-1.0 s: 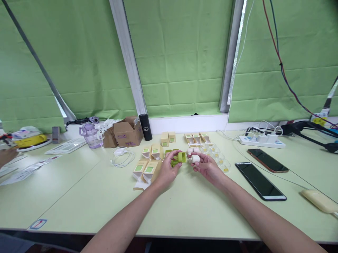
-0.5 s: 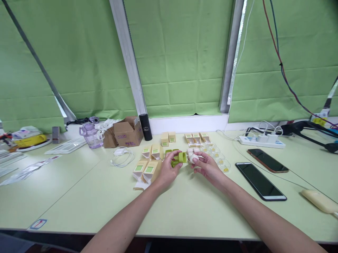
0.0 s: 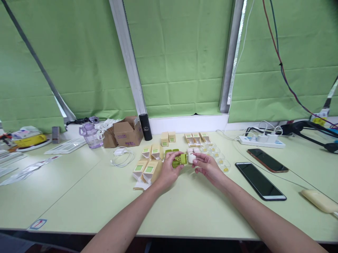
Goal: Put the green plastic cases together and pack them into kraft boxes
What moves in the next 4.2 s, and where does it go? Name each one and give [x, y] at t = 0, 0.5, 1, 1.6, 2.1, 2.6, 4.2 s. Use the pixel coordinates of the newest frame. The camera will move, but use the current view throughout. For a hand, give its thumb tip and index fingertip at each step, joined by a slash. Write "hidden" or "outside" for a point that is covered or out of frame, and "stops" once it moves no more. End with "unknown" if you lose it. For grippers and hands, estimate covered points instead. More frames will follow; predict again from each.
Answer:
right hand: [192, 161]/[192, 156] [191, 161]/[189, 159] [190, 161]/[188, 161] [190, 160]/[186, 155] [191, 157]/[191, 154] [188, 163]/[190, 158] [189, 165]/[184, 160]

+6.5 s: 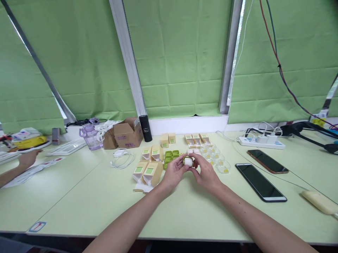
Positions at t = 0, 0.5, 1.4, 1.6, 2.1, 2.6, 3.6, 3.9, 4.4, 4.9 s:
green plastic cap with loop: [185, 160] [187, 159] [189, 163] [188, 161] [186, 162] [179, 153] [177, 152] stops
white plastic insert: [188, 162] [190, 156] hidden hidden [192, 162] [184, 155] [182, 153] stops
clear plastic case with yellow spot: [224, 168] [224, 168] [224, 168] [224, 168] [224, 168] [213, 169] [191, 170] [191, 171] [191, 166] [193, 158]
right hand: [192, 167]/[188, 156] [191, 161]/[192, 154] [193, 156]/[191, 162] [193, 159]/[190, 161] [190, 163]/[190, 162] [212, 156]/[217, 160] [196, 167]/[194, 168] [203, 175]/[191, 164] [192, 173]/[190, 163] [197, 157]/[192, 155]

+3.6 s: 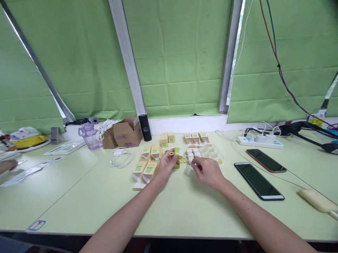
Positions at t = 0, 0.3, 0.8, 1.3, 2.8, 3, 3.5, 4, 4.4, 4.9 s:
green plastic cap with loop: [176, 152] [176, 151] [175, 152] [176, 152] [183, 159] [184, 160] stops
white plastic insert: [181, 153] [181, 152] [180, 151] [180, 152] [187, 160] [187, 161] hidden hidden hidden hidden
clear plastic case with yellow spot: [190, 169] [190, 170] [190, 166] [193, 157] [189, 162] [189, 162] [188, 165] [186, 166] stops
left hand: [178, 155]/[177, 149] [177, 155]/[176, 149] [176, 154]/[177, 150] [176, 155]/[177, 150] [183, 163]/[183, 153] [185, 164]/[185, 153] [185, 164]/[185, 154] [183, 161]/[182, 152] stops
right hand: [195, 167]/[193, 168] [202, 174]/[191, 163] [192, 172]/[190, 162] [196, 156]/[192, 154] [192, 160]/[190, 157] [192, 160]/[189, 157] [190, 163]/[188, 158] [189, 167]/[188, 160] [188, 168]/[188, 156] [188, 168]/[189, 156]

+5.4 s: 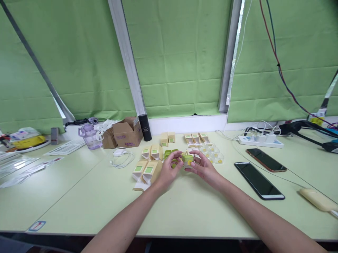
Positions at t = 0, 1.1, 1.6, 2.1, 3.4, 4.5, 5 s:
green plastic cap with loop: [188, 157] [188, 155] [189, 157] [185, 161] [187, 171] stops
clear plastic case with yellow spot: [188, 162] [191, 161] [191, 161] [189, 162] [188, 178] stops
small kraft box with green label: [187, 138] [187, 138] [187, 138] [187, 138] [187, 138] [187, 137] [181, 134]
left hand: [184, 161]/[182, 153] [185, 164]/[183, 154] [185, 162]/[182, 153] [189, 167]/[184, 155] [190, 174]/[189, 163] [180, 160]/[183, 160] [177, 155]/[180, 154]
right hand: [191, 163]/[191, 154] [194, 159]/[191, 153] [194, 159]/[193, 151] [190, 166]/[192, 152] [194, 148]/[191, 150] [187, 145]/[188, 149] [188, 146]/[184, 139]

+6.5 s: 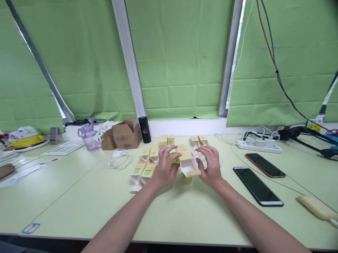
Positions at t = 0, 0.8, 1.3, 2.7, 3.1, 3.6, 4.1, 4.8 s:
small kraft box with green label: [185, 159] [180, 161] [175, 150] [183, 156] [183, 157] [182, 156] [183, 156] [185, 154]
left hand: [175, 163]/[181, 156] [179, 166]/[176, 155] [175, 157]/[171, 146] [180, 165]/[179, 153] [183, 166]/[181, 154] [182, 162]/[181, 153] [181, 162]/[181, 154] [187, 173]/[183, 151]
right hand: [199, 159]/[195, 150] [195, 162]/[191, 154] [194, 162]/[191, 152] [190, 161]/[186, 155] [189, 163]/[186, 155] [189, 164]/[186, 155] [189, 164]/[187, 155] [191, 159]/[189, 153]

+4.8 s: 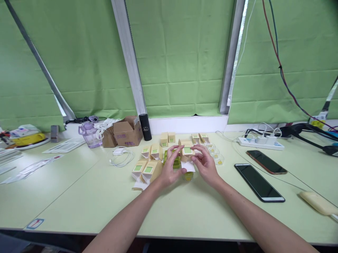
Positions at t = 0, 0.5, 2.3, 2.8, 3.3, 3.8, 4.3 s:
left hand: [188, 170]/[184, 148] [190, 171]/[183, 146] [183, 160]/[179, 150] [184, 161]/[179, 151] [185, 162]/[180, 151] [185, 160]/[180, 151] [184, 159]/[179, 151]
right hand: [192, 156]/[191, 150] [192, 156]/[190, 150] [189, 163]/[187, 153] stops

